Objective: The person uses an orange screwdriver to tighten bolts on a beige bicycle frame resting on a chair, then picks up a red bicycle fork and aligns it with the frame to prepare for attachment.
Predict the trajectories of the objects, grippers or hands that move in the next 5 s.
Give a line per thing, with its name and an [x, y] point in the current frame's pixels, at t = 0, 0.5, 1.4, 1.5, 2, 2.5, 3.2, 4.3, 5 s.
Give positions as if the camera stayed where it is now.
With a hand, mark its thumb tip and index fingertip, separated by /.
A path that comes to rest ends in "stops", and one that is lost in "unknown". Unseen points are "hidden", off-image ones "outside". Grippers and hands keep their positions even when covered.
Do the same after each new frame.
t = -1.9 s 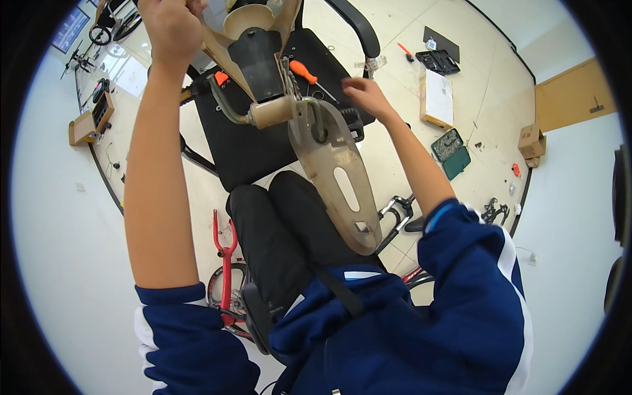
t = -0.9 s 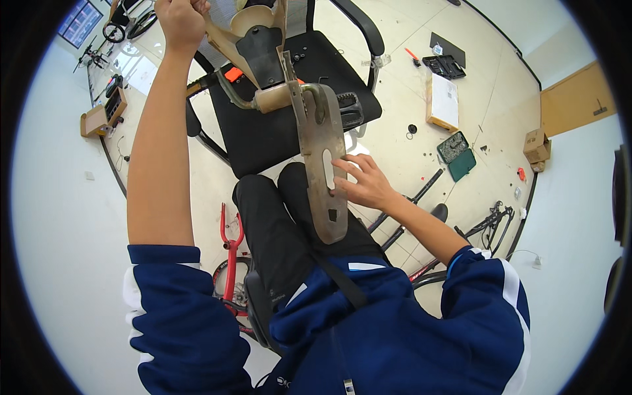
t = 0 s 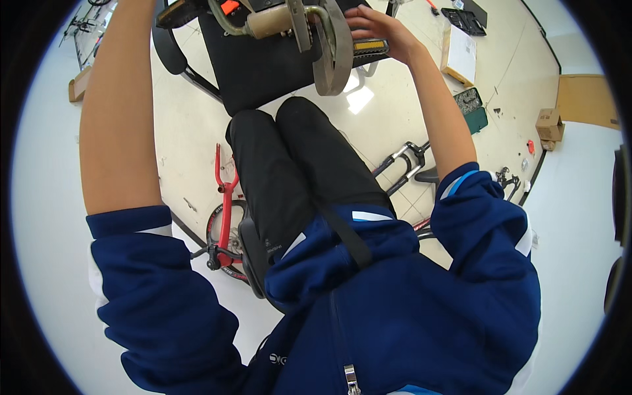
beige bicycle frame with saddle and pedals: outside [263, 1] outside outside outside outside outside stops
translucent brown chain guard: [334, 35] [331, 33] [338, 12] [329, 14] [333, 8] [344, 10] outside outside outside
right hand: [358, 14]/[344, 16] [341, 22]/[325, 41] [350, 62]/[343, 6] [346, 53]/[336, 11] [356, 21]/[321, 11] outside outside [309, 11]/outside [317, 40]/outside

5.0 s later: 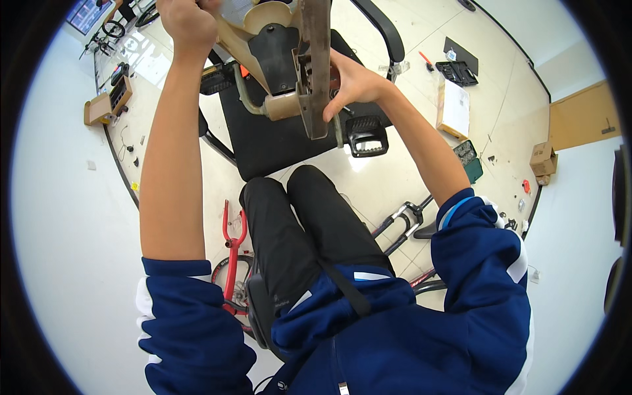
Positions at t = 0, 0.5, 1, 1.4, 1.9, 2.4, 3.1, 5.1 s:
beige bicycle frame with saddle and pedals: [274, 49] [280, 45] [304, 39] [294, 39] [291, 40] [285, 40] [295, 42] [273, 48]
translucent brown chain guard: [316, 57] [324, 48] [367, 30] [350, 14] [352, 10] [341, 6] [348, 2] [301, 23]
left hand: outside/[194, 0] outside outside outside outside outside outside outside/[190, 13]
right hand: [324, 121]/[303, 43] [322, 132]/[323, 50] [336, 100]/[349, 82] [339, 80]/[351, 68] [335, 54]/[353, 46] [332, 46]/[349, 40] [352, 51]/[363, 45] [331, 101]/[342, 89]

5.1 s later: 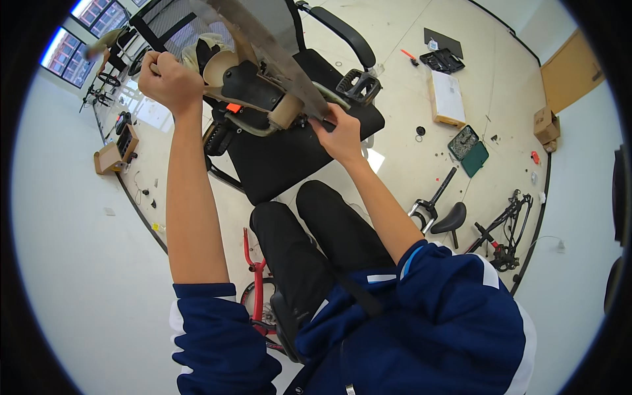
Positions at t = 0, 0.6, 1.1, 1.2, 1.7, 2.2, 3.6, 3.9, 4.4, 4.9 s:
beige bicycle frame with saddle and pedals: [249, 84] [244, 111] [266, 143] [265, 150] [251, 169] [240, 166] [245, 170] [246, 171] [235, 184] [235, 183]
translucent brown chain guard: [272, 54] [268, 89] [292, 206] [290, 217] [263, 231] [266, 221] [262, 222] [268, 225] [268, 230] [269, 230]
left hand: [165, 57]/[171, 69] [185, 128]/[177, 135] [241, 236]/[226, 222] [237, 241]/[227, 226] [209, 232]/[210, 214] [278, 170]/[266, 171] [228, 209]/[223, 229] [237, 225]/[231, 246] [234, 250]/[239, 251] [231, 279]/[246, 271]
right hand: [315, 119]/[322, 106] [333, 146]/[325, 135] [313, 170]/[295, 175] [312, 172]/[293, 179] [308, 175]/[287, 185] [304, 175]/[289, 187] [315, 173]/[295, 177] [318, 166]/[298, 172] [302, 172]/[287, 178] [304, 174]/[288, 177]

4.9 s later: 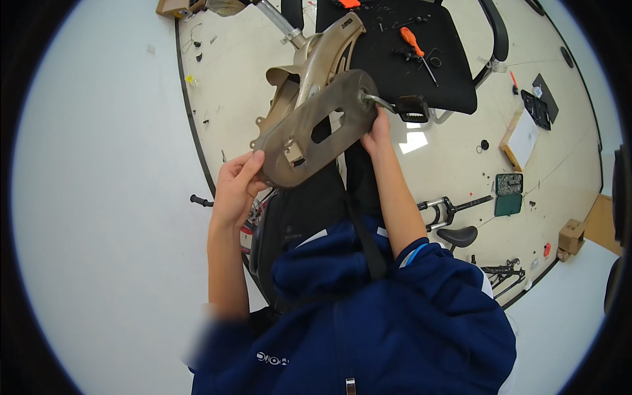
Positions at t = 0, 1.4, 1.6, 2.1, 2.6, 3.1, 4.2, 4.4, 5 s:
beige bicycle frame with saddle and pedals: [314, 64] [322, 68] [326, 67] [325, 67] [325, 67] [326, 67] [319, 72] [321, 69] [338, 30]
translucent brown chain guard: [318, 128] [329, 132] [330, 135] [351, 121] [336, 143] [334, 148] [332, 138] [332, 135] [357, 125]
left hand: [256, 151]/[275, 153] [307, 105]/[321, 117] [324, 101]/[338, 117] [330, 93]/[342, 107] [326, 88]/[344, 113] [323, 88]/[340, 115] [293, 8]/[284, 19] [288, 5]/[277, 10] outside
right hand: [377, 101]/[360, 95] [349, 137]/[361, 128] [342, 143]/[354, 114] [297, 187]/[296, 169] [362, 86]/[352, 74] [358, 91]/[344, 76] [356, 138]/[339, 144] [354, 127]/[338, 131] [369, 106]/[360, 121]

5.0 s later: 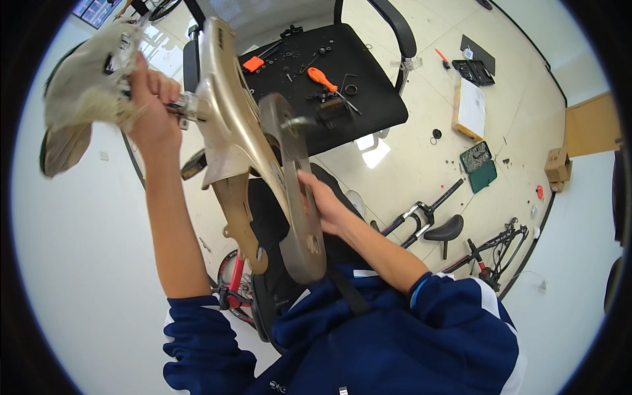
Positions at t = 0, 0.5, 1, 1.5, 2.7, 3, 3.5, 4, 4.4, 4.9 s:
beige bicycle frame with saddle and pedals: [235, 123] [226, 105] [233, 105] [230, 107] [245, 105] [236, 117] stops
translucent brown chain guard: [298, 188] [280, 127] [287, 130] [282, 128] [292, 140] [284, 152] [281, 142] stops
orange screwdriver: [330, 86] [330, 86] [330, 86] [322, 81] [351, 77] [349, 83] [354, 82] [357, 95] [345, 131] [325, 139]
left hand: [142, 56]/[147, 81] [188, 81]/[181, 67] [188, 77]/[180, 68] [184, 69]/[182, 61] [203, 54]/[212, 62] [204, 74]/[212, 78] [207, 116]/[198, 120] [225, 177]/[230, 176] [231, 188]/[236, 187] [139, 155]/[136, 150]
right hand: [299, 169]/[297, 187] [280, 102]/[272, 122] [298, 91]/[305, 95] [329, 88]/[333, 87] [354, 79]/[353, 82] [354, 84]/[355, 87] [359, 83]/[360, 85] [363, 91]/[357, 91] [358, 135]/[350, 122] [339, 152]/[328, 147]

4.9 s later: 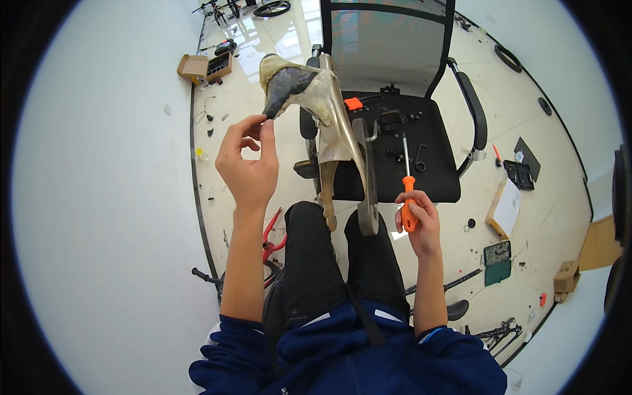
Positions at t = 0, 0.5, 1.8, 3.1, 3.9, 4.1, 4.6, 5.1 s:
orange screwdriver: [409, 190] [395, 187] [403, 86] [392, 160] [340, 122] [325, 121] [311, 110] [320, 135]
left hand: [268, 123]/[264, 118] [276, 136]/[275, 129] [300, 215]/[303, 212] [296, 219]/[299, 218] [298, 226]/[302, 224] [295, 226]/[299, 224] [296, 214]/[301, 213] [328, 202]/[321, 194]
right hand: [412, 204]/[405, 197] [400, 205]/[393, 195] [414, 114]/[419, 92] [407, 171]/[406, 156] [319, 129]/[324, 139] [319, 120]/[322, 134] [305, 119]/[309, 128] [334, 123]/[339, 139]

